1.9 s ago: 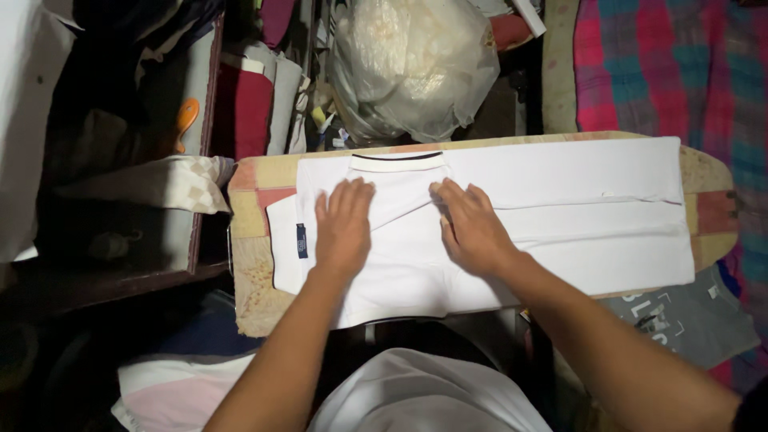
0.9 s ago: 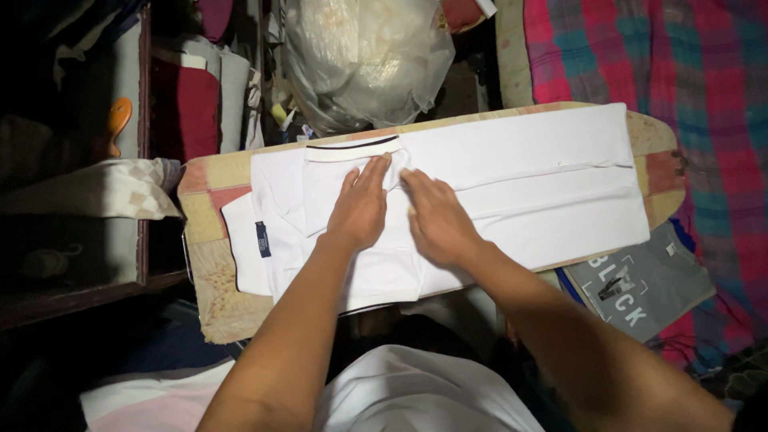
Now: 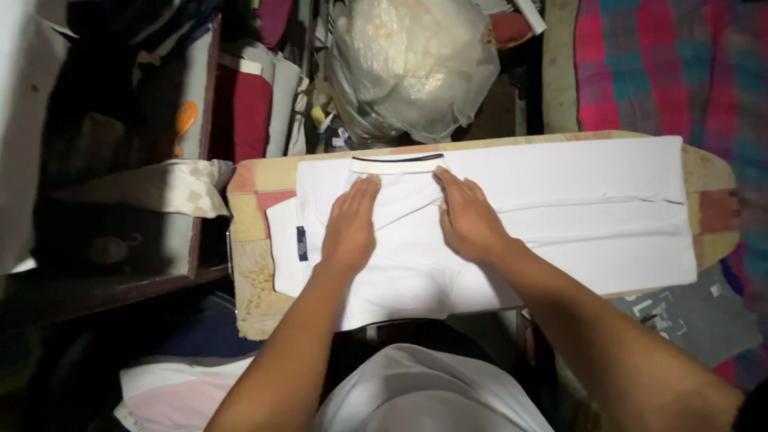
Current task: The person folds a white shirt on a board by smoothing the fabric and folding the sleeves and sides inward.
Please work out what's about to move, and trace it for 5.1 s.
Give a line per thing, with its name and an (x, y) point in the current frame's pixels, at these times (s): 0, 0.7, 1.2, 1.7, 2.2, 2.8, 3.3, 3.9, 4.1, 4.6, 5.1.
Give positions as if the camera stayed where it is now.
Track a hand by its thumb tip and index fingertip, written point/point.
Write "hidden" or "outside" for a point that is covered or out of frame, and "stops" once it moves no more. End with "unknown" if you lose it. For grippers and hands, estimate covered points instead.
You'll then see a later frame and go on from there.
white polo shirt: (482, 226) (493, 229) (485, 222) (485, 222) (485, 222) (440, 197) (432, 189) (508, 224) (528, 224) (542, 208) (508, 203)
left hand: (357, 218)/(376, 181) (396, 257)/(410, 207) (458, 308)/(473, 259) (551, 275)/(576, 220) (625, 235)/(640, 190) (615, 157)/(622, 139) (616, 145)/(628, 123) (641, 142)/(646, 136) (682, 137)/(690, 130) (699, 122)/(722, 109) (633, 114)/(670, 80)
right hand: (442, 207)/(439, 170) (469, 262)/(477, 227) (564, 308)/(581, 279) (655, 308)/(679, 291) (654, 265)/(692, 248) (636, 262)/(662, 226) (620, 247)/(657, 221) (644, 249)/(661, 223) (669, 251)/(697, 229) (718, 244)/(765, 203) (665, 266)/(704, 199)

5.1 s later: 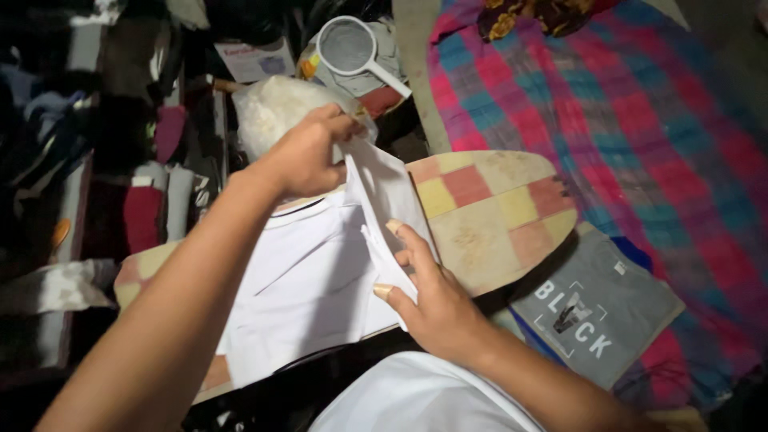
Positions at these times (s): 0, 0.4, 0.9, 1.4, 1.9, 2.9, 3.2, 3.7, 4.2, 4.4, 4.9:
white polo shirt: (324, 258) (309, 264) (317, 262) (317, 262) (317, 263) (305, 265) stops
left hand: (342, 167)/(360, 133) (235, 221)/(249, 192) (198, 249)/(217, 222) (212, 241)/(216, 228) (211, 248)/(210, 219) (235, 372)/(216, 366) (238, 371)/(216, 365) (279, 347)/(264, 332) (302, 348)/(256, 327) (304, 352)/(252, 329) (309, 345)/(270, 317)
right hand: (381, 291)/(397, 223) (256, 343)/(261, 285) (231, 363)/(217, 320) (242, 371)/(209, 329) (273, 381)/(269, 342) (431, 347)/(409, 310) (431, 351)/(410, 309) (420, 362)/(385, 326) (370, 368)/(341, 329) (377, 370)/(345, 330) (403, 347)/(375, 310)

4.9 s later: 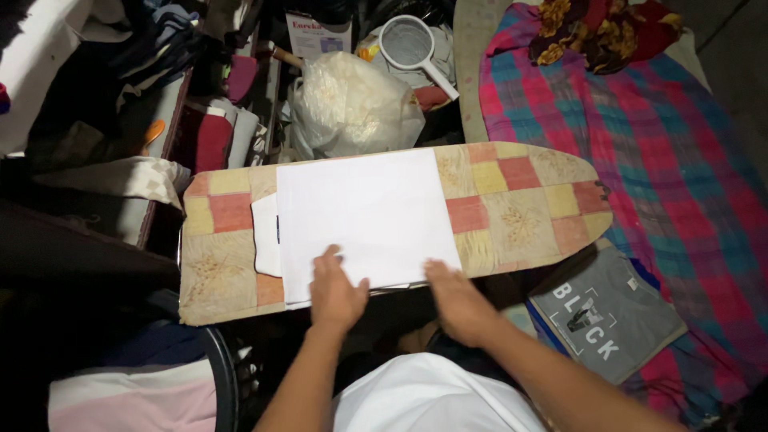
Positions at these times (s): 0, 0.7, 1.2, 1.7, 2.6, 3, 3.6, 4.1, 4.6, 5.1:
left hand: (366, 282)/(337, 250) (383, 293)/(368, 277) (380, 294)/(365, 279) (380, 285)/(368, 274) (370, 288)/(357, 258) (348, 267)/(345, 250) (299, 255)/(308, 228) (296, 252)/(305, 225) (311, 186)/(307, 164) (311, 187)/(299, 164)
right hand: (446, 305)/(429, 266) (459, 317)/(445, 274) (423, 317)/(413, 278) (410, 285)/(402, 259) (402, 281)/(396, 250) (454, 274)/(462, 241) (432, 250)/(431, 224) (411, 239)/(409, 215) (390, 187)/(393, 163) (412, 167)/(425, 146)

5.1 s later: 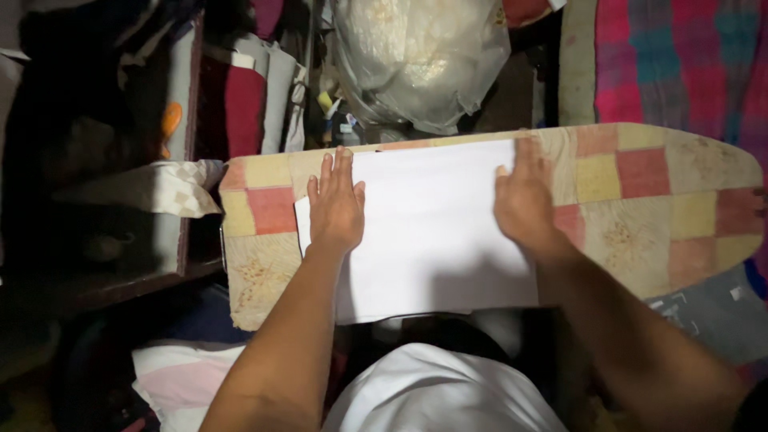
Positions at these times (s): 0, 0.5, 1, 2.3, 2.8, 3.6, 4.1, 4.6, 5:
white polo shirt: (426, 230) (433, 233) (423, 244) (449, 251) (450, 254) (446, 252) (447, 251) (454, 255) (448, 261)
left hand: (361, 186)/(346, 152) (357, 186)/(346, 154) (340, 192)/(317, 165) (413, 304)/(413, 271) (392, 304)/(388, 268) (386, 307)/(384, 261) (388, 307)/(386, 262) (411, 310)/(412, 265) (454, 320)/(474, 284)
right hand: (499, 167)/(524, 134) (525, 172)/(545, 135) (487, 257)/(500, 218) (527, 329)/(548, 284) (529, 332)/(551, 284) (534, 329)/(554, 280) (538, 334)/(557, 284) (545, 339)/(563, 285) (550, 344)/(560, 288)

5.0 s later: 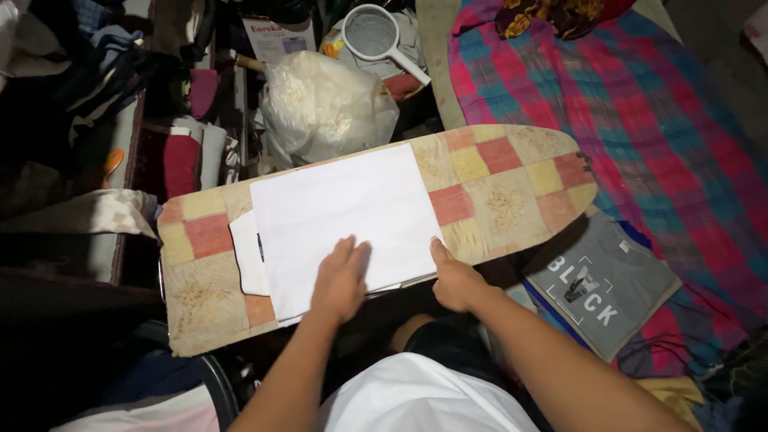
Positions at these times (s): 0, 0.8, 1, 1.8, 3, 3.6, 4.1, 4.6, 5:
left hand: (357, 276)/(365, 240) (342, 270)/(342, 241) (336, 273)/(339, 239) (339, 269)/(341, 236) (265, 291)/(264, 258) (268, 289)/(265, 254) (271, 241)/(270, 209) (284, 214)/(282, 182) (272, 209)/(266, 179)
right hand: (444, 283)/(440, 237) (436, 284)/(433, 239) (435, 284)/(434, 237) (431, 284)/(432, 238) (414, 238)/(416, 211) (415, 231)/(417, 210) (375, 208)/(376, 182) (370, 179)/(369, 155) (386, 168)/(390, 140)

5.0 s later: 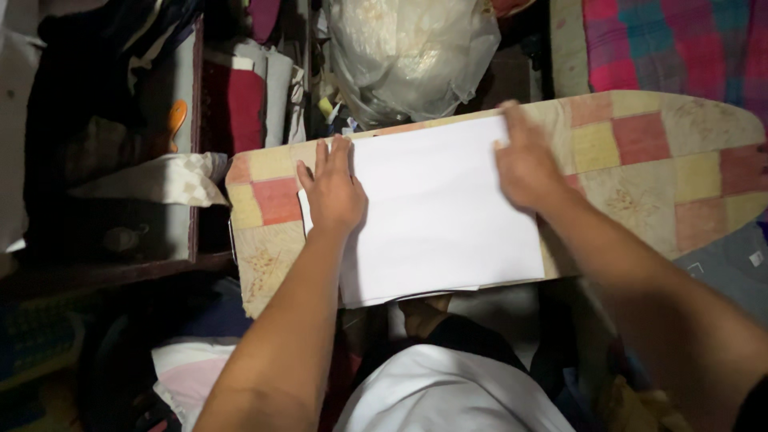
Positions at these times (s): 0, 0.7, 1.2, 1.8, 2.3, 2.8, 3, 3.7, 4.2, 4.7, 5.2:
white polo shirt: (434, 210) (429, 222) (428, 236) (438, 236) (451, 236) (450, 229) (451, 226) (451, 231) (482, 234) (726, 309) outside
left hand: (349, 182)/(344, 143) (401, 293)/(420, 263) (356, 334)/(373, 294) (368, 324)/(373, 289) (410, 281)/(406, 259) (530, 203)/(538, 181) (521, 181)/(533, 164) (527, 138)/(526, 114) (552, 121)/(552, 116) outside outside
right hand: (498, 147)/(510, 106) (476, 261)/(475, 227) (529, 300)/(536, 265) (514, 324)/(515, 287) (550, 310)/(575, 280) (555, 287)/(585, 259) (553, 289)/(580, 258) (550, 275)/(573, 250) (578, 287)/(605, 267) outside outside

